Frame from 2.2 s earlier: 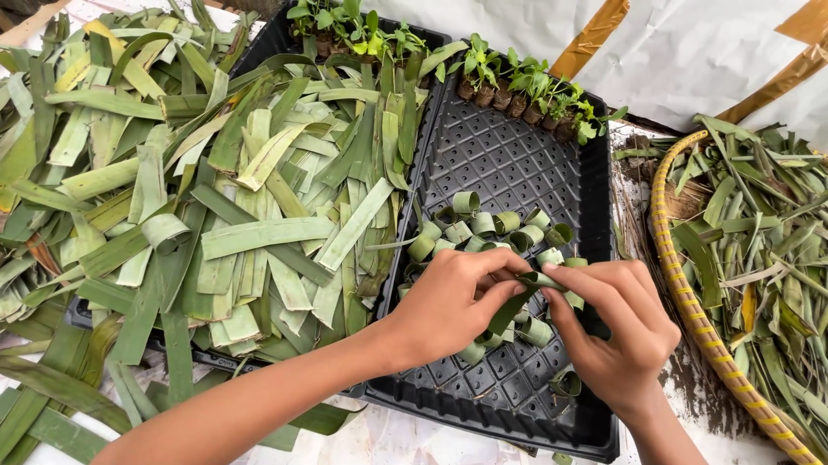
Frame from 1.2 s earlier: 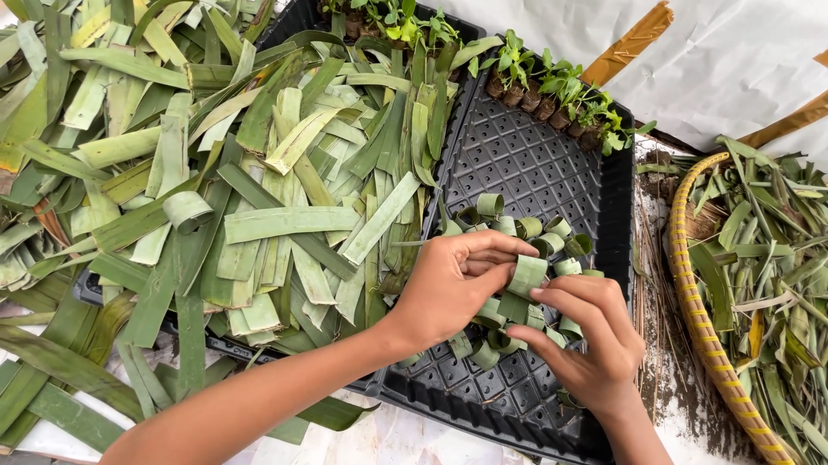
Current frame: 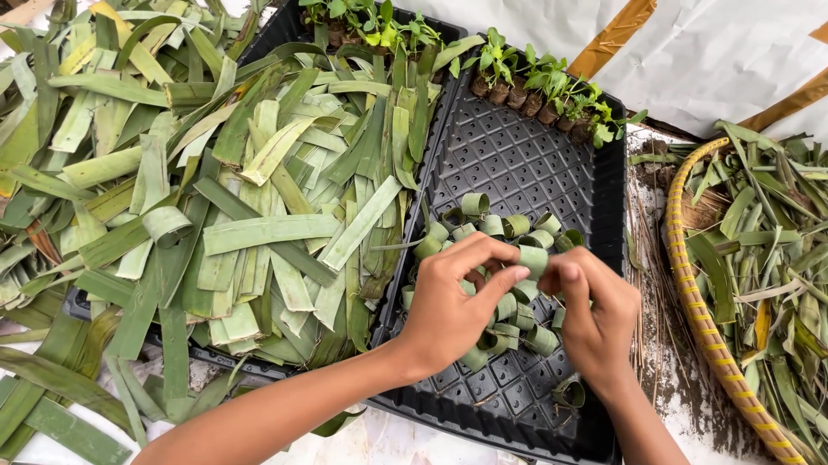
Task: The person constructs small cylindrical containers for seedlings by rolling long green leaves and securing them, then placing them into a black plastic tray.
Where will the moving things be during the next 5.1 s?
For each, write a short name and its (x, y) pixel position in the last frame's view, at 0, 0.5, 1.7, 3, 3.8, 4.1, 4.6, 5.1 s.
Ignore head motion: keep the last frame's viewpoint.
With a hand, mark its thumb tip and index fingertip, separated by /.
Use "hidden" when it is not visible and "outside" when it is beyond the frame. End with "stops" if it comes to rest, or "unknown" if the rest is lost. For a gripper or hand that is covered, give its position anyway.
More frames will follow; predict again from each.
green leaf strip: (532, 261) (516, 246) (523, 255) (515, 262) (519, 268) (499, 238) (499, 249) (502, 251)
left hand: (523, 270)/(526, 266) (507, 255)/(509, 253) (510, 264)/(520, 252) (512, 276)/(514, 278) (511, 281)/(514, 274) (499, 256)/(502, 257) (497, 260)/(492, 242) (495, 256)/(493, 246)
right hand: (560, 261)/(540, 283) (540, 260)/(539, 268) (537, 280)/(532, 286) (522, 285)/(524, 292) (552, 277)/(546, 277) (530, 281)/(527, 282) (517, 291)/(523, 297) (514, 295)/(514, 293)

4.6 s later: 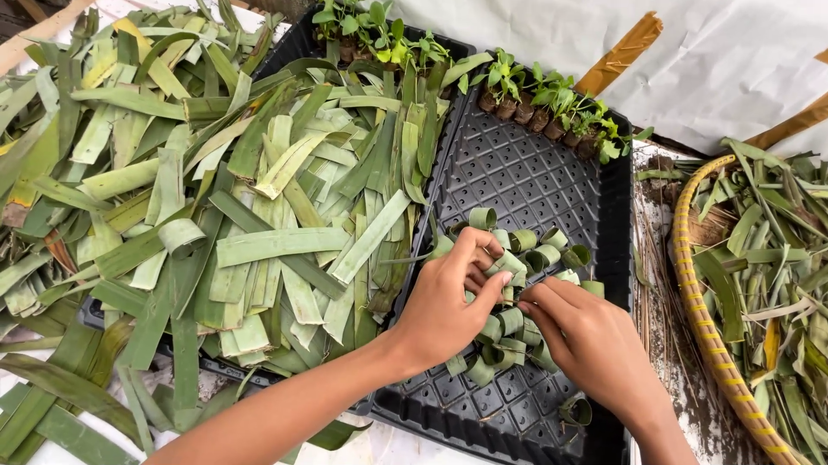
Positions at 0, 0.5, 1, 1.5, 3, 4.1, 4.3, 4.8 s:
green leaf strip: hidden hidden hidden hidden (440, 217) (549, 278) (551, 277) (510, 299)
wide pale green leaf strip: hidden hidden hidden hidden hidden (507, 332) (474, 327) (345, 242)
left hand: (508, 278)/(503, 260) (506, 274)/(504, 263) (494, 287)/(513, 285) (456, 275)/(471, 268) (426, 206)/(444, 191) (515, 280)/(519, 288) (478, 276)/(480, 288) (459, 252)/(459, 242)
right hand: (526, 308)/(532, 314) (523, 312)/(523, 310) (544, 306)/(544, 303) (517, 326)/(522, 288) (463, 203)/(451, 207) (584, 268)/(554, 260) (603, 248)/(577, 254) (558, 257)/(532, 265)

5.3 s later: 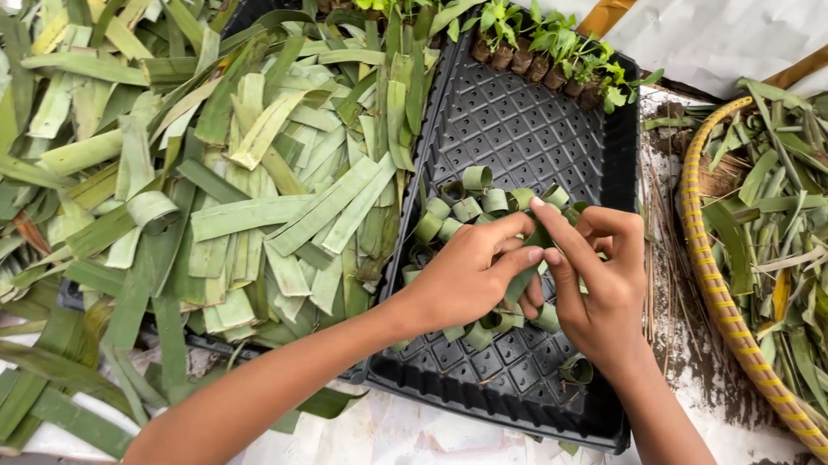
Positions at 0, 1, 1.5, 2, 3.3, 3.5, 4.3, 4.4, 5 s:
green leaf strip: (530, 258) (535, 247) (528, 235) (517, 234) (516, 224) (518, 226) (527, 229) stops
left hand: (539, 251)/(554, 257) (528, 248)/(538, 253) (514, 225)/(528, 246) (518, 231)/(535, 227) (503, 234)/(509, 231) (505, 238)/(512, 235) (518, 237)/(524, 246) (521, 240)/(529, 249) (512, 234)/(533, 236)
right hand: (558, 244)/(547, 202) (557, 247)/(558, 230) (535, 249)/(538, 230) (511, 266)/(521, 231) (536, 284)/(533, 269) (534, 276)/(529, 269) (544, 251)/(531, 265) (545, 251)/(532, 267) (549, 239)/(539, 253)

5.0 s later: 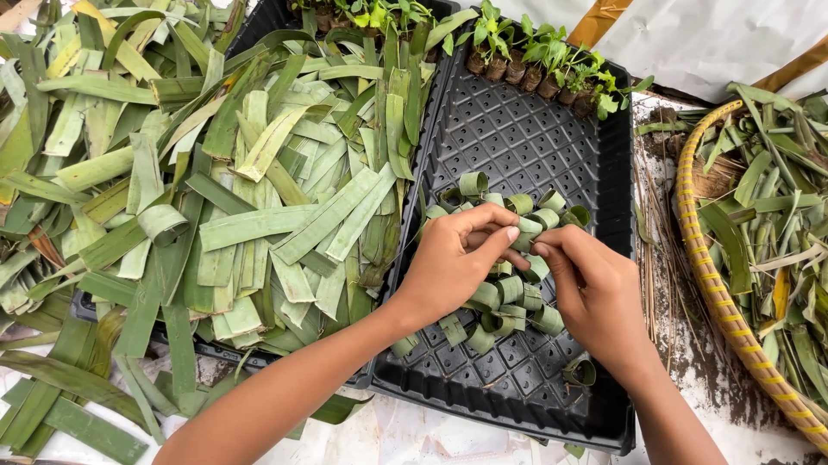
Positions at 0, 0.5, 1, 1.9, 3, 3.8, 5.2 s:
green leaf strip: (525, 234) (524, 252) (519, 255) (516, 254) (514, 252) (518, 242) (521, 232)
left hand: (509, 234)/(529, 236) (511, 246)/(531, 250) (508, 250)/(522, 254) (503, 252)/(522, 259) (506, 247)/(506, 252) (512, 236)/(515, 251) (520, 240)/(525, 245)
right hand: (546, 239)/(536, 253) (542, 254)/(538, 269) (537, 257)/(534, 275) (532, 253)/(530, 275) (529, 261)/(540, 282) (538, 250)/(530, 264) (530, 245)/(530, 263)

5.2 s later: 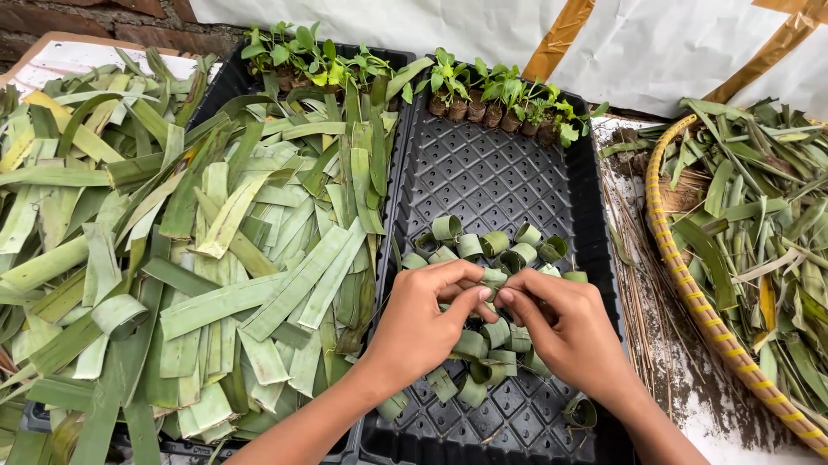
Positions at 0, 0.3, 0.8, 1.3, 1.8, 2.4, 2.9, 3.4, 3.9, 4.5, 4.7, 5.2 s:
green leaf strip: (492, 282) (494, 281) (479, 266) (474, 260) (472, 253) (464, 269) hidden hidden hidden hidden hidden hidden
wide pale green leaf strip: (296, 282) (296, 282) (296, 282) (296, 282) (296, 282) (296, 282) (296, 282) (296, 282) (268, 274) (298, 280) (306, 282) (306, 282)
narrow pale green leaf strip: (333, 274) (333, 274) (333, 274) (333, 274) (333, 274) (333, 274) (333, 274) (333, 274) (314, 266) (330, 265) (385, 308) (515, 306)
left hand: (491, 291)/(497, 295) (494, 291)/(499, 295) (476, 283)/(474, 279) (475, 278)/(479, 274) (471, 268)/(477, 268) (455, 279)/(466, 260) (456, 281)/(473, 276) (320, 313)/(356, 279) (286, 309)/(288, 303) (337, 291)/(348, 285) (400, 299)/(412, 307) (506, 312)/(516, 321)
right hand: (502, 294)/(505, 312) (501, 293)/(512, 311) (502, 309)/(505, 318) (489, 325)/(497, 346) (516, 288)/(516, 305) (535, 307)/(527, 316) (545, 314)/(544, 317) (446, 300)/(438, 279) (349, 244)/(338, 243) (369, 262)/(363, 252) (431, 269)/(435, 271) (528, 318)/(514, 312)

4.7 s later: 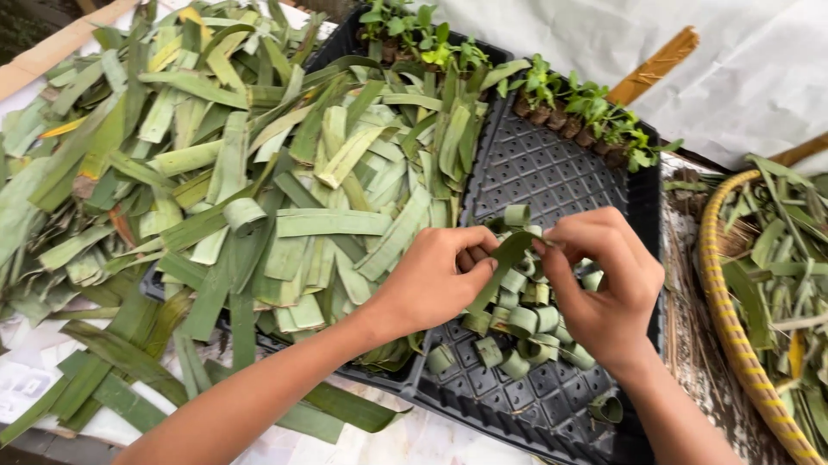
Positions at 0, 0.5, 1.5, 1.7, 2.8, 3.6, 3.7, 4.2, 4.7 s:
narrow pale green leaf strip: (508, 258) (637, 282) (596, 258) (606, 260) (609, 265) (603, 259) (596, 257) (588, 247) (601, 251)
left hand: (494, 262)/(504, 272) (594, 293)/(599, 304) (566, 263)/(587, 246) (575, 265)/(592, 259) (579, 272)/(580, 273) (574, 264)/(574, 267) (573, 258)/(575, 262) (575, 258)/(573, 255) (584, 273)/(579, 264)
right hand: (546, 238)/(552, 239) (618, 300)/(606, 292) (578, 290)/(594, 272) (587, 282)/(590, 281) (582, 327)/(587, 325) (600, 294)/(587, 296) (593, 279)/(576, 284) (585, 274)/(583, 304) (592, 287)/(581, 306)

